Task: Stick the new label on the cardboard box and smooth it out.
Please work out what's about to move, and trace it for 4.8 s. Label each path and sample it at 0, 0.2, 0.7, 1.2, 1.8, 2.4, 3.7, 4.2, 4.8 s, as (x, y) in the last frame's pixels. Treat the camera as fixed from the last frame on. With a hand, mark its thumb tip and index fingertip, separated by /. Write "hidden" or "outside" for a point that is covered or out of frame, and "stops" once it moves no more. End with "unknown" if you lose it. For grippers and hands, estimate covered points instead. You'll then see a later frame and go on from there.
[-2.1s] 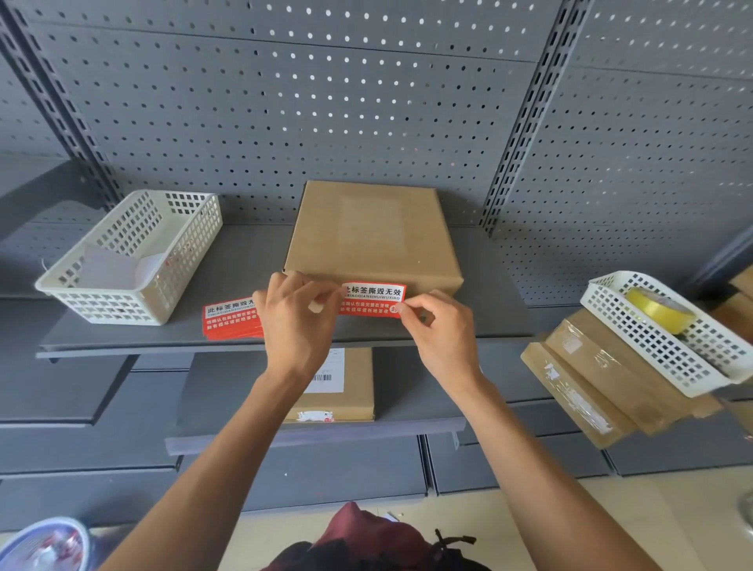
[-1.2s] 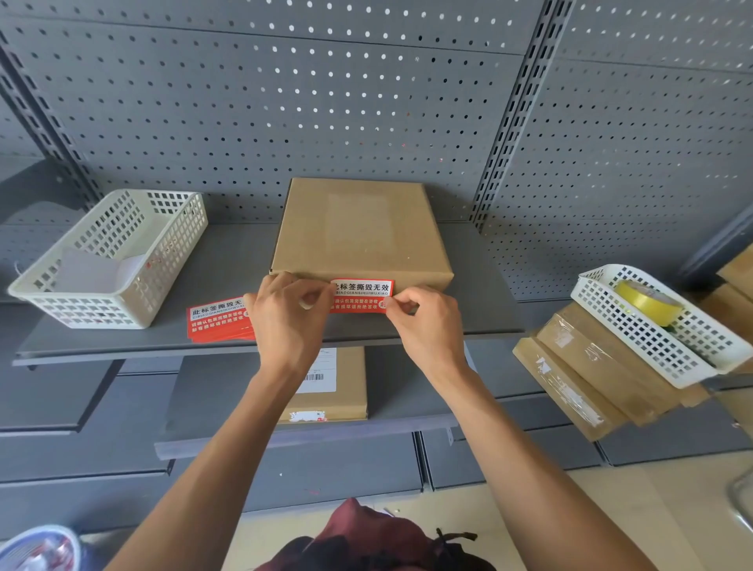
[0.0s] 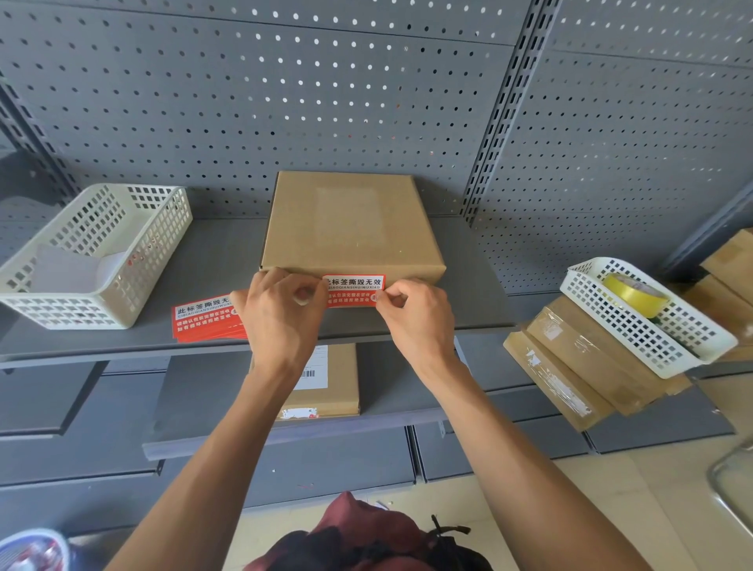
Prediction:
red and white label: (352, 291) (352, 291) (353, 291) (358, 290) (366, 241) (369, 207) (354, 199) (352, 199) (348, 187)
flat brown cardboard box: (352, 232) (352, 232) (352, 232) (354, 235) (366, 222) (366, 210) (355, 205) (352, 204) (348, 194)
left hand: (317, 281)/(321, 293) (319, 281)/(321, 293) (314, 282)/(306, 288) (337, 280)/(315, 252) (367, 216)/(322, 172) (359, 166)/(325, 141) (338, 180)/(300, 149) (329, 186)/(299, 145) (346, 197)/(295, 138)
right hand: (382, 293)/(384, 305) (382, 292)/(383, 305) (391, 289)/(400, 304) (397, 269)/(414, 248) (396, 209)/(438, 179) (387, 173)/(426, 173) (379, 184)/(428, 152) (384, 190)/(430, 149) (349, 195)/(414, 134)

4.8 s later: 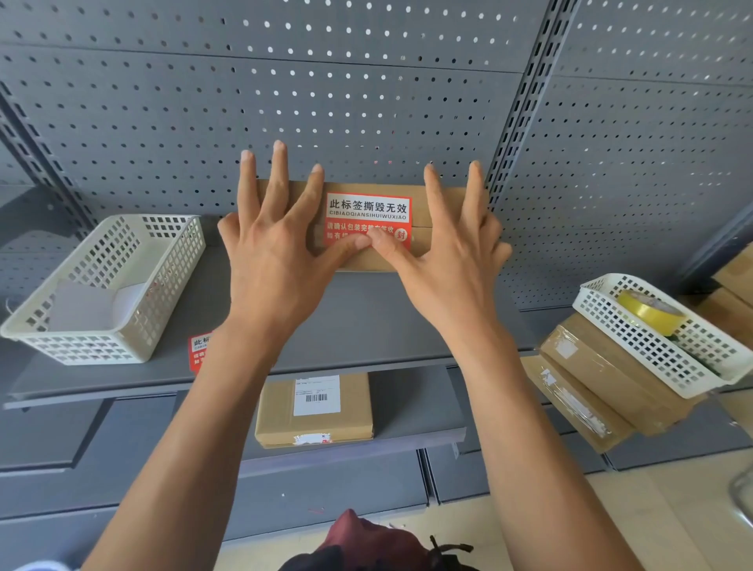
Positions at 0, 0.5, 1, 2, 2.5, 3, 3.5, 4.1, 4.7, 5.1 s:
red and white label: (368, 220) (359, 219) (363, 224) (355, 237) (358, 234) (342, 230) (342, 232) (335, 230) (336, 235) (333, 236)
flat brown cardboard box: (367, 226) (359, 225) (363, 228) (355, 239) (358, 236) (342, 234) (342, 236) (335, 235) stops
left hand: (367, 232)/(314, 172) (338, 224)/(305, 169) (324, 202)/(315, 177) (356, 254)/(312, 180) (320, 246)/(311, 190) (335, 207)/(306, 184) (292, 204)/(296, 185) (312, 197)/(286, 181) (306, 192)/(291, 198) (293, 194)/(290, 198)
right hand: (370, 229)/(432, 166) (392, 227)/(424, 170) (397, 202)/(428, 176) (372, 250)/(413, 183) (401, 240)/(422, 183) (358, 201)/(403, 178) (397, 211)/(400, 183) (358, 199)/(395, 192) (360, 201)/(389, 197) (375, 202)/(390, 201)

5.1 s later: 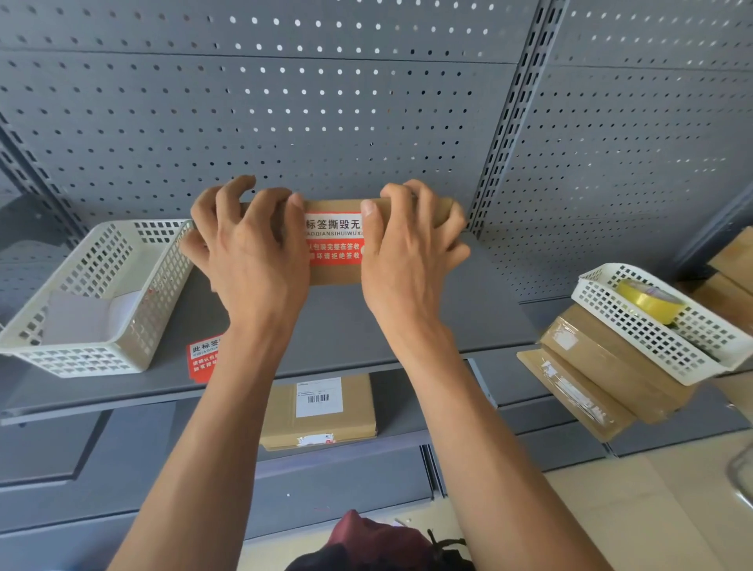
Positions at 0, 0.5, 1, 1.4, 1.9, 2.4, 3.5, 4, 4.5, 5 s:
red and white label: (331, 238) (339, 247) (350, 236) (347, 232) (348, 235) (349, 235) (351, 242) (365, 267) (373, 318) (373, 325)
flat brown cardboard box: (332, 241) (340, 249) (349, 240) (345, 237) (348, 239) (349, 240) (352, 246) (362, 259) (367, 270) (369, 270)
left hand: (288, 196)/(285, 200) (302, 199)/(291, 203) (316, 210)/(291, 186) (322, 216)/(294, 188) (302, 215)/(303, 184) (341, 252)/(311, 187) (311, 259)/(278, 160) (292, 297)/(290, 203) (316, 355)/(303, 259) (323, 304)/(311, 265)
right hand: (373, 202)/(387, 200) (371, 216)/(396, 196) (387, 208)/(419, 178) (369, 214)/(423, 170) (392, 215)/(424, 176) (363, 233)/(430, 163) (396, 257)/(428, 180) (445, 270)/(438, 214) (453, 325)/(433, 271) (456, 320)/(446, 277)

